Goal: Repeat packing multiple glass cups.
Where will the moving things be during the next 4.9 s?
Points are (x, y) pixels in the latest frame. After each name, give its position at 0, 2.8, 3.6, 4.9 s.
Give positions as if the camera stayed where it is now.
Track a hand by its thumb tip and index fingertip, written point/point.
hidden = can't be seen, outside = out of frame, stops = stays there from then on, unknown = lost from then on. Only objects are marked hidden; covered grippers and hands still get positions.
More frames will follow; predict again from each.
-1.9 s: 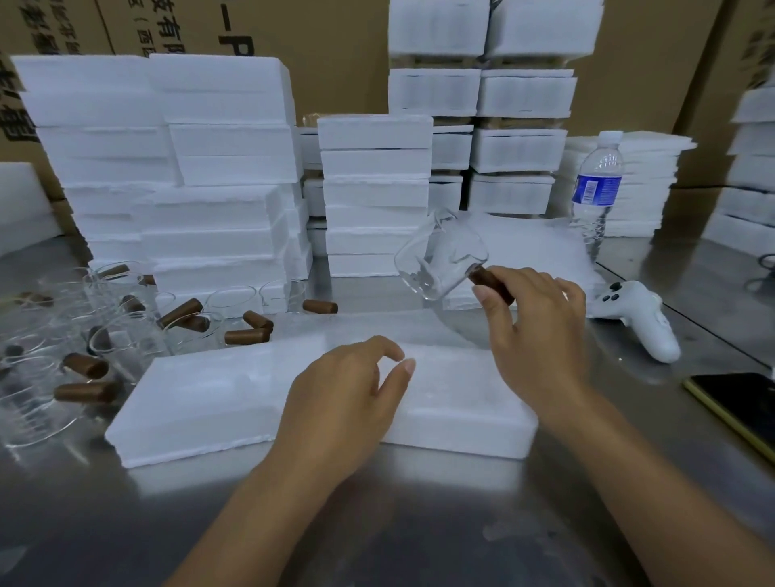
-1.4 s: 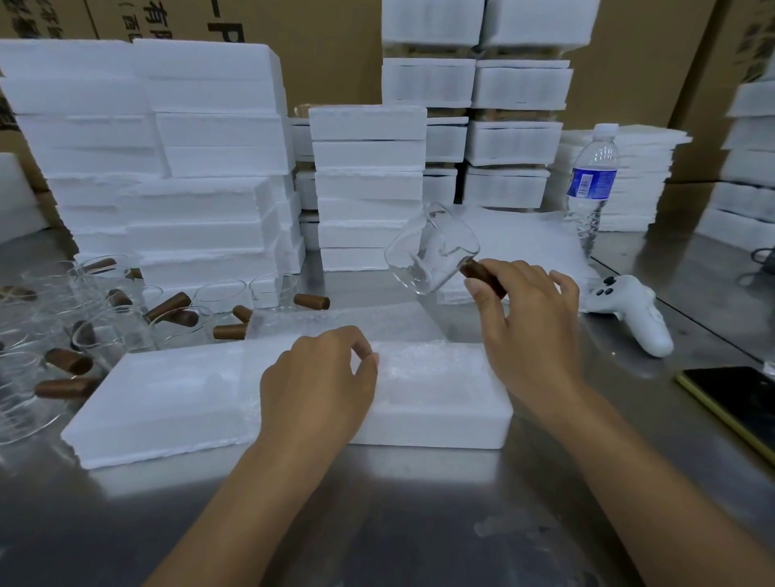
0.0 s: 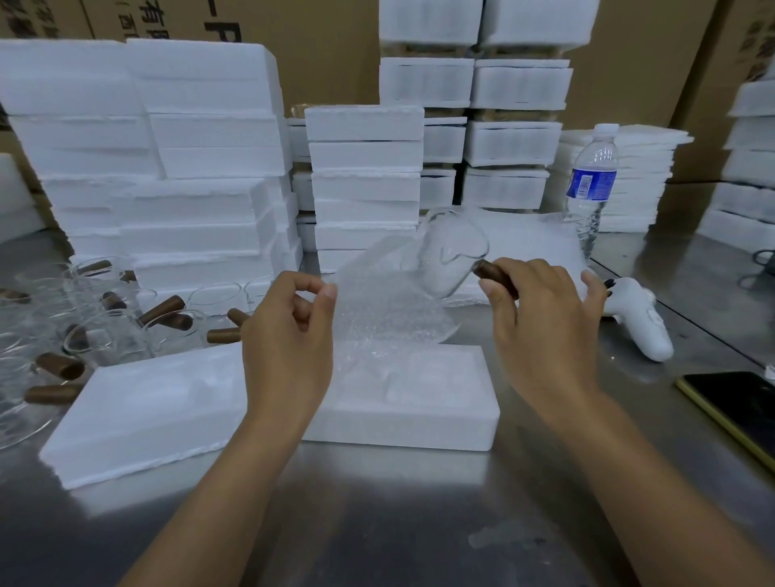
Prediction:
glass cup with wooden handle: (451, 254) (358, 301) (349, 314) (365, 292)
bubble wrap sheet: (385, 297) (395, 301) (402, 266) (394, 254)
left hand: (329, 280)/(332, 295) (345, 284)/(361, 268) (298, 260)/(356, 263) (393, 320)/(378, 287)
right hand: (493, 275)/(492, 270) (453, 296)/(433, 291) (460, 276)/(449, 282) (444, 282)/(426, 292)

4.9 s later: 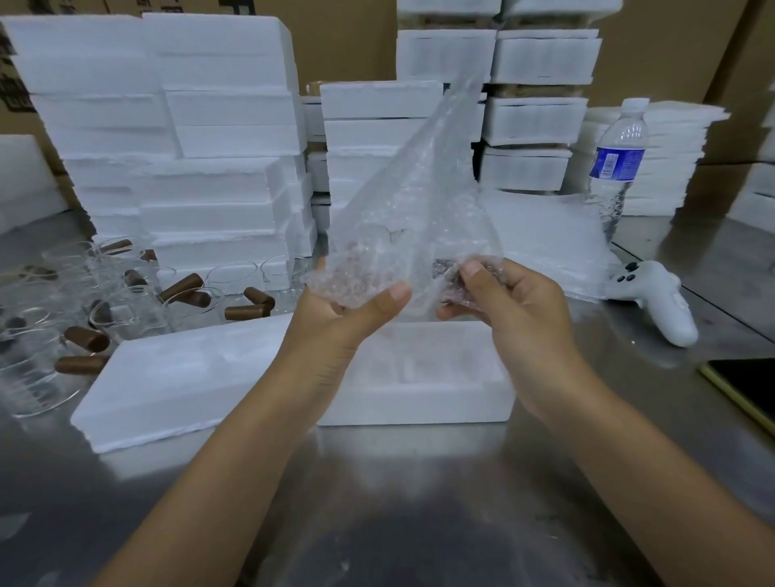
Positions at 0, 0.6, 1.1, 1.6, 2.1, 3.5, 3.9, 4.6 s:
glass cup with wooden handle: (381, 269) (407, 293) (427, 313) (433, 312) (412, 320) (423, 335) (407, 330) (426, 333)
bubble wrap sheet: (412, 230) (410, 243) (430, 279) (436, 288) (410, 291) (423, 329) (407, 327) (426, 329)
left hand: (410, 295)/(395, 264) (443, 344)/(406, 256) (456, 359)/(409, 269) (463, 356)/(438, 284) (451, 353)/(444, 319) (457, 377)/(439, 269) (446, 365)/(424, 287) (448, 369)/(437, 267)
right hand: (462, 260)/(443, 270) (458, 270)/(450, 282) (423, 308)/(424, 294) (484, 253)/(460, 256) (430, 289)/(431, 291) (438, 297)/(449, 295) (418, 307)/(401, 322) (425, 329)/(439, 296)

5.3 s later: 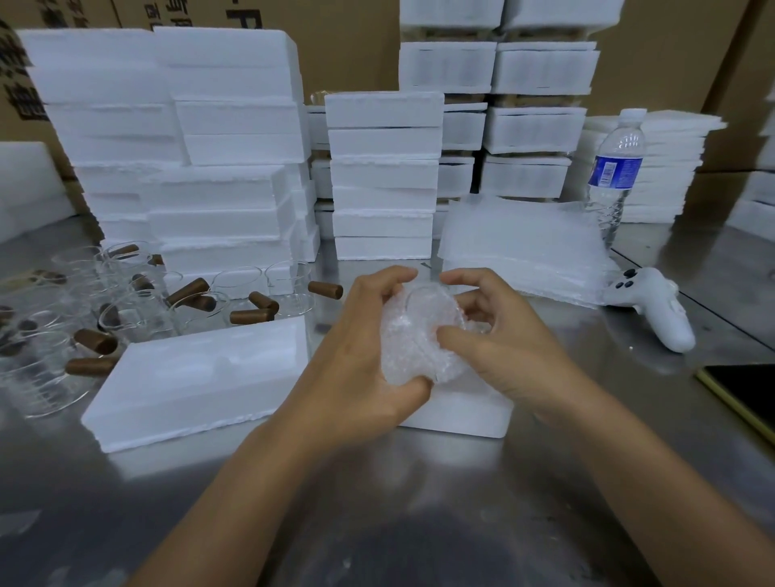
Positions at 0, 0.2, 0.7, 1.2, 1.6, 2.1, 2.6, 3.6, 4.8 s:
glass cup with wooden handle: (419, 333) (422, 331) (390, 304) (384, 340) (380, 344) (396, 343) (396, 343) (396, 343) hidden
bubble wrap sheet: (419, 330) (422, 329) (396, 304) (389, 340) (383, 344) (397, 343) (397, 343) (397, 343) hidden
white foam box base: (458, 407) (458, 407) (458, 407) (458, 407) (458, 407) (458, 407) (435, 380) (440, 386) (440, 386)
white foam box lid: (196, 381) (196, 381) (196, 381) (196, 381) (196, 381) (196, 381) (188, 385) (445, 264) (441, 321)
left hand: (438, 376)/(421, 270) (435, 376)/(431, 277) (402, 334)/(371, 259) (369, 303)/(374, 276) (323, 298)/(336, 277) (347, 308)/(369, 305) (308, 322)/(306, 306) (332, 230)/(351, 207) (342, 296)/(360, 279)
right hand: (428, 328)/(432, 270) (427, 321)/(430, 275) (444, 285)/(442, 300) (420, 325)/(428, 342) (434, 328)/(435, 324) (495, 325)/(484, 312) (500, 324)/(493, 309) (521, 247)/(516, 247) (505, 279)/(494, 295)

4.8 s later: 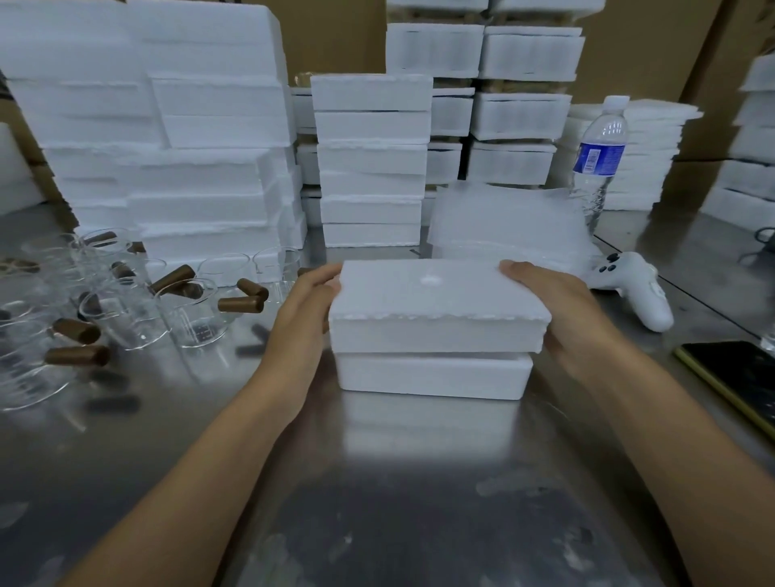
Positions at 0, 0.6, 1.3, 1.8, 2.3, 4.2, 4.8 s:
white foam box base: (432, 373) (432, 375) (431, 379) (436, 374) (418, 353) hidden (372, 54)
white foam box lid: (436, 303) (435, 312) (435, 313) (436, 306) (414, 289) hidden (371, 14)
left hand: (335, 281)/(352, 263) (356, 298)/(367, 271) (358, 303)/(369, 273) (358, 303)/(353, 295) (339, 291)/(326, 271) unknown
right hand: (496, 262)/(484, 278) (488, 273)/(476, 281) (485, 281)/(475, 299) (501, 293)/(473, 299) (471, 305)/(456, 293) unknown

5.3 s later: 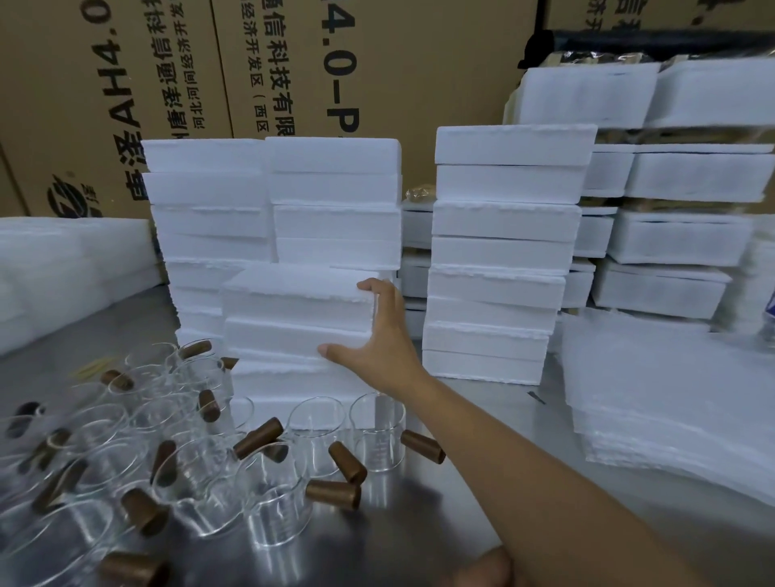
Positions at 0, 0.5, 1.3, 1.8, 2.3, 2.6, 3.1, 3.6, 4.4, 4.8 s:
white foam box lid: hidden hidden (588, 526) (537, 469) (428, 423) (423, 472) (415, 498) (424, 506) (436, 539) (417, 548)

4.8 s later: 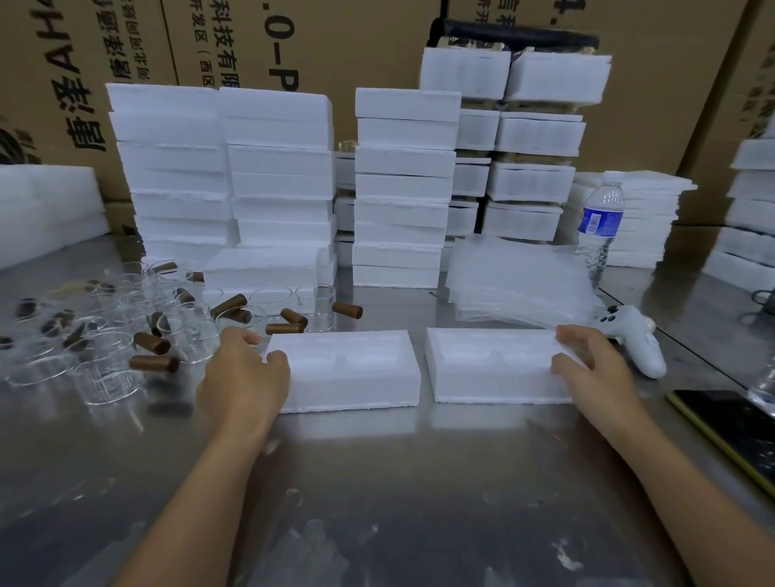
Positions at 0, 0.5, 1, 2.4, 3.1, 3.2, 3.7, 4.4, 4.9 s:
glass cup with wooden handle: (317, 309) (317, 309) (315, 307) (337, 286) (354, 288) (354, 288) (326, 270) (341, 246) (474, 278)
bubble wrap sheet: hidden hidden hidden (516, 268) (517, 271) (517, 272) (435, 273) (423, 364) (423, 364)
left hand: (263, 350)/(252, 336) (351, 350)/(358, 334) (367, 357)/(376, 347) (323, 295)/(335, 295) (339, 304)/(346, 289) (340, 305)/(347, 289) (301, 276)/(335, 275) (330, 249)/(336, 244) (481, 291)/(449, 268)
right hand: (552, 359)/(551, 327) (498, 329)/(504, 298) (346, 311)/(358, 291) (487, 278)/(483, 273) (507, 282)/(503, 282) (512, 279)/(506, 282) (428, 289)/(423, 293) (458, 317)/(466, 288) (496, 306)/(485, 292)

